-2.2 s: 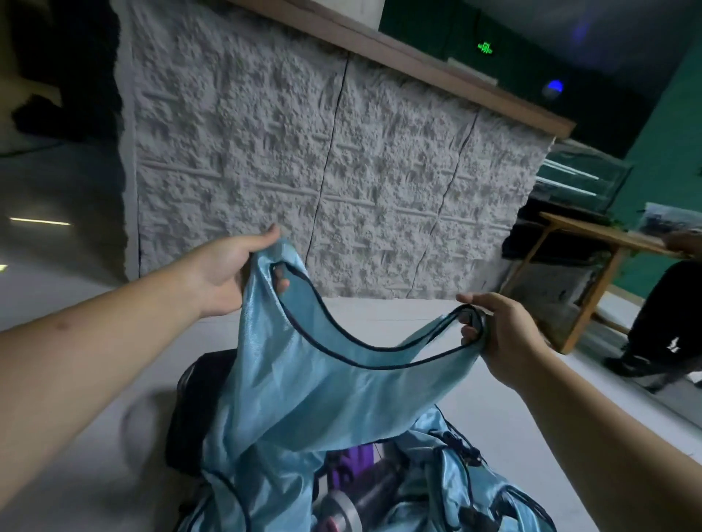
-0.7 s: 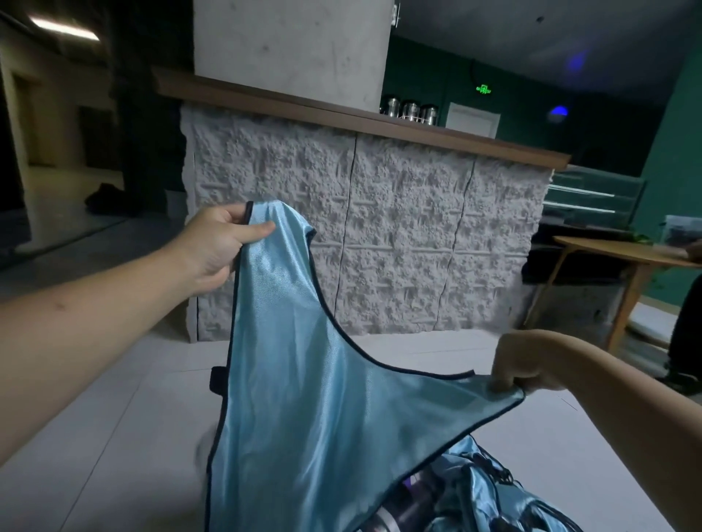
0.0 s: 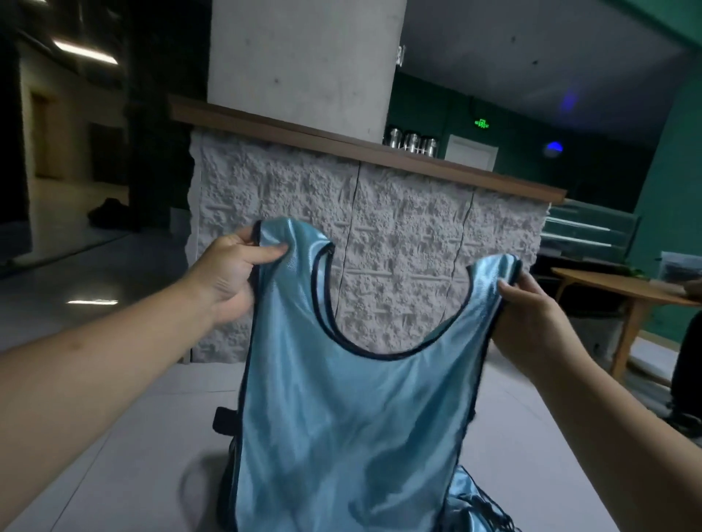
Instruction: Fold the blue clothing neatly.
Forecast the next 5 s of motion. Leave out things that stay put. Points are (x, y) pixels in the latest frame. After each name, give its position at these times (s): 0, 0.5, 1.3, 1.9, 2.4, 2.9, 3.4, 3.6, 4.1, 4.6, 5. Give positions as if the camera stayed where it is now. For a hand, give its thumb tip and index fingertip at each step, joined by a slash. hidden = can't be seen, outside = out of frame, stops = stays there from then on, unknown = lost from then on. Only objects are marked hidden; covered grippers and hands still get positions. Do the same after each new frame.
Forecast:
light blue satin vest with black trim: (356, 422) (361, 402) (382, 364) (389, 372) (339, 366) (339, 373) (379, 381) (374, 396) (349, 391) (355, 403) (371, 417)
left hand: (290, 251)/(295, 235) (326, 271)/(342, 250) (396, 243)/(400, 222) (380, 241)/(388, 230) (369, 232)/(375, 222) (344, 234)/(350, 231) (331, 232)/(334, 226) (343, 255)/(345, 243) (349, 237)/(350, 228) (308, 237)/(317, 243) (332, 291)/(322, 296)
right hand: (493, 286)/(484, 264) (448, 272)/(443, 242) (394, 268)/(377, 243) (391, 271)/(378, 270) (396, 375)/(371, 362) (378, 370)/(381, 364) (407, 325)/(401, 320) (407, 363)/(390, 335) (387, 378)/(363, 363) (375, 362)/(355, 353) (393, 321)/(371, 318)

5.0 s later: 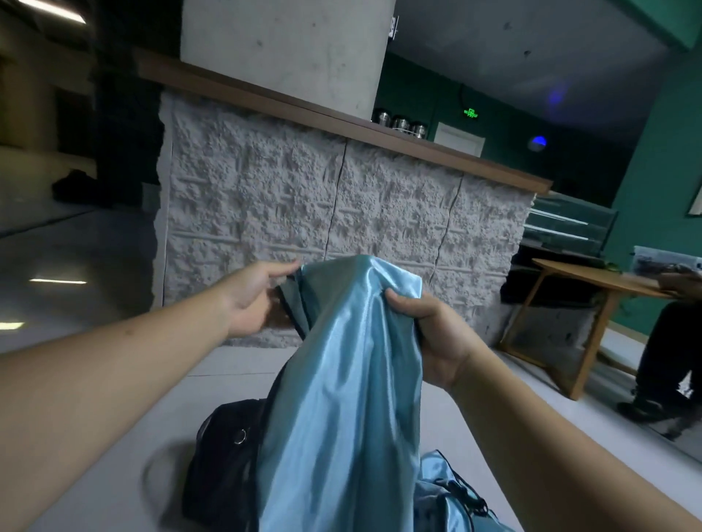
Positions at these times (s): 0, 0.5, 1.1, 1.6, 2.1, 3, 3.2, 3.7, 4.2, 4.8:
light blue satin vest with black trim: (349, 406) (331, 403) (336, 426) (332, 429) (310, 491) outside outside outside outside outside
light blue satin vest with black trim: (448, 488) (448, 488) (448, 488) (448, 488) (448, 488) (448, 488) (448, 488) (448, 488) (444, 508) (417, 497)
left hand: (310, 267)/(299, 273) (337, 317)/(350, 344) (319, 344)/(334, 323) (305, 328)/(303, 294) (289, 395)/(293, 365) outside outside outside/(278, 520) outside (374, 517)/(384, 514)
right hand: (377, 301)/(352, 297) (384, 316)/(370, 293) (384, 364)/(369, 342) (388, 342)/(379, 336) (386, 399)/(392, 393) outside outside outside/(345, 525) outside outside/(366, 507)

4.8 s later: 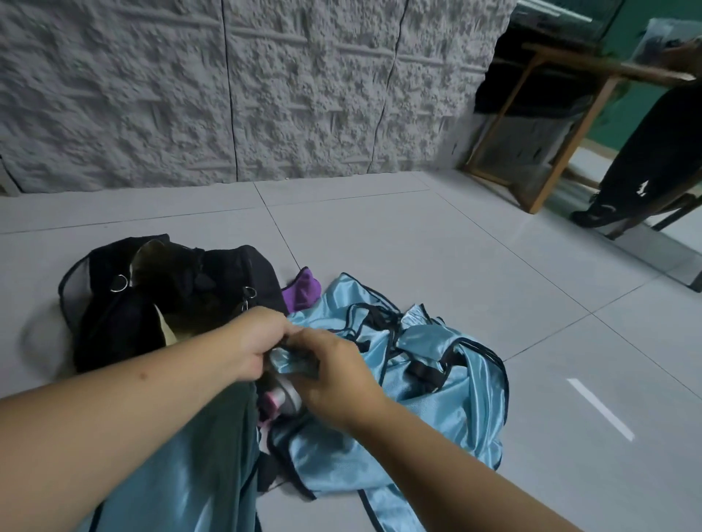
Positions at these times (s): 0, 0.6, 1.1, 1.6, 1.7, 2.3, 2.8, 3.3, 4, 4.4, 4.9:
light blue satin vest with black trim: (346, 324) (278, 342) (264, 342) (258, 336) (258, 334) (278, 299) (293, 236) (249, 187) (226, 218) (219, 239) (217, 193)
left hand: (298, 349)/(308, 345) (265, 305)/(285, 302) (206, 315)/(224, 306) (189, 281)/(228, 269) (170, 291)/(219, 267) (149, 245)/(143, 250) (89, 23)/(119, 29) outside outside unknown
right hand: (290, 374)/(281, 343) (306, 334)/(315, 319) (326, 312)/(338, 298) (255, 445)/(249, 405) (277, 424)/(266, 418) (368, 233)/(352, 233) (456, 43)/(441, 46) outside outside unknown

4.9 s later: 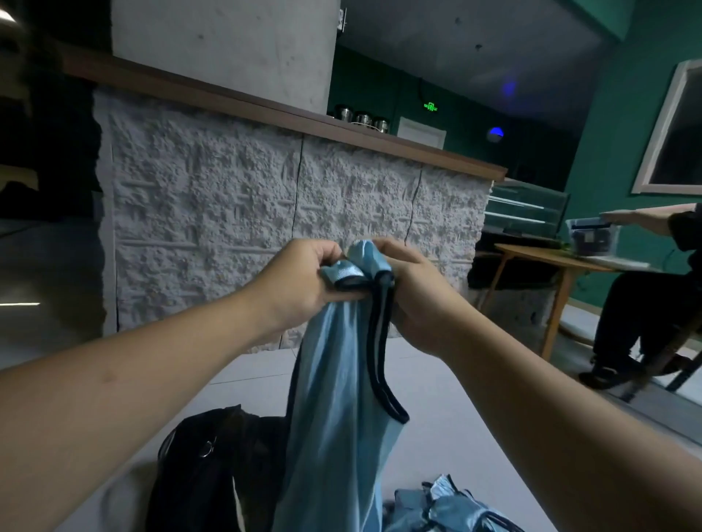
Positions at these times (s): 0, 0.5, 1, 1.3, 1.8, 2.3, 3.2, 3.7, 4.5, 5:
light blue satin vest with black trim: (340, 406) (309, 390) (342, 395) (353, 426) (357, 448) (317, 438) (308, 436) (323, 451) (302, 458) (313, 446)
left hand: (367, 295)/(356, 279) (304, 256)/(284, 257) (266, 275)/(257, 272) (267, 352)/(285, 396) (347, 433)/(349, 430) (318, 349)/(331, 363) (280, 351)/(299, 329) (295, 371)/(303, 333) (265, 354)/(289, 331) (260, 343)/(284, 326)
right hand: (357, 252)/(346, 259) (345, 377)/(340, 364) (368, 331)/(360, 326) (365, 320)/(352, 329) (401, 345)/(388, 339) (393, 318)/(369, 333) (375, 340)/(362, 324) (378, 335)/(365, 329) (355, 370)/(355, 368) (380, 357)/(374, 349)

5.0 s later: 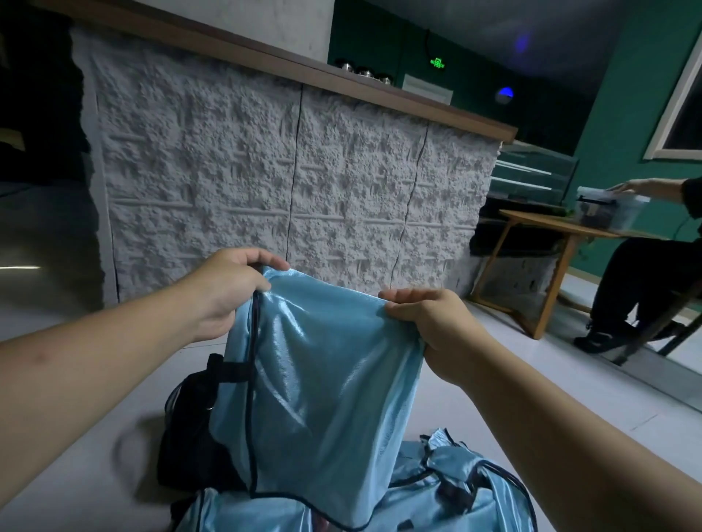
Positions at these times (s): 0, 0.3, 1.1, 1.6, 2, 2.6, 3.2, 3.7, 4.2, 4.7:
light blue satin vest with black trim: (318, 395) (320, 402) (273, 393) (331, 422) (306, 394) (298, 364) (302, 402) (310, 404) (309, 400) (329, 380)
left hand: (263, 295)/(287, 277) (285, 291)/(295, 276) (295, 275)/(344, 248) (341, 342)/(347, 291) (320, 325)/(329, 306) (314, 246)/(329, 245) (256, 284)/(277, 268) (254, 286)/(275, 288) (264, 252)/(268, 258) (238, 256)/(245, 242)
right hand: (386, 310)/(380, 303) (382, 345)/(374, 334) (332, 357)/(327, 347) (323, 311)/(317, 304) (370, 328)/(360, 317) (367, 381)/(340, 414) (368, 360)/(352, 337) (399, 336)/(382, 327) (389, 281)/(383, 285) (439, 272)/(432, 260)

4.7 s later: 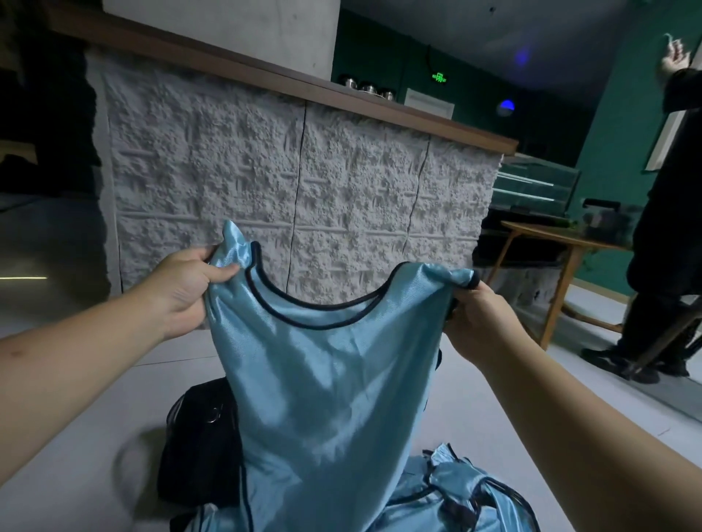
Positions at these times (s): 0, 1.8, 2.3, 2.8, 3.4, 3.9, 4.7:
light blue satin vest with black trim: (329, 395) (343, 393) (344, 399) (340, 395) (304, 382) (338, 366) (302, 356)
left hand: (242, 272)/(248, 257) (375, 273)/(399, 225) (383, 294)/(383, 253) (365, 291)/(375, 282) (337, 248)/(341, 247) (293, 215)/(285, 223) (337, 197)/(343, 192)

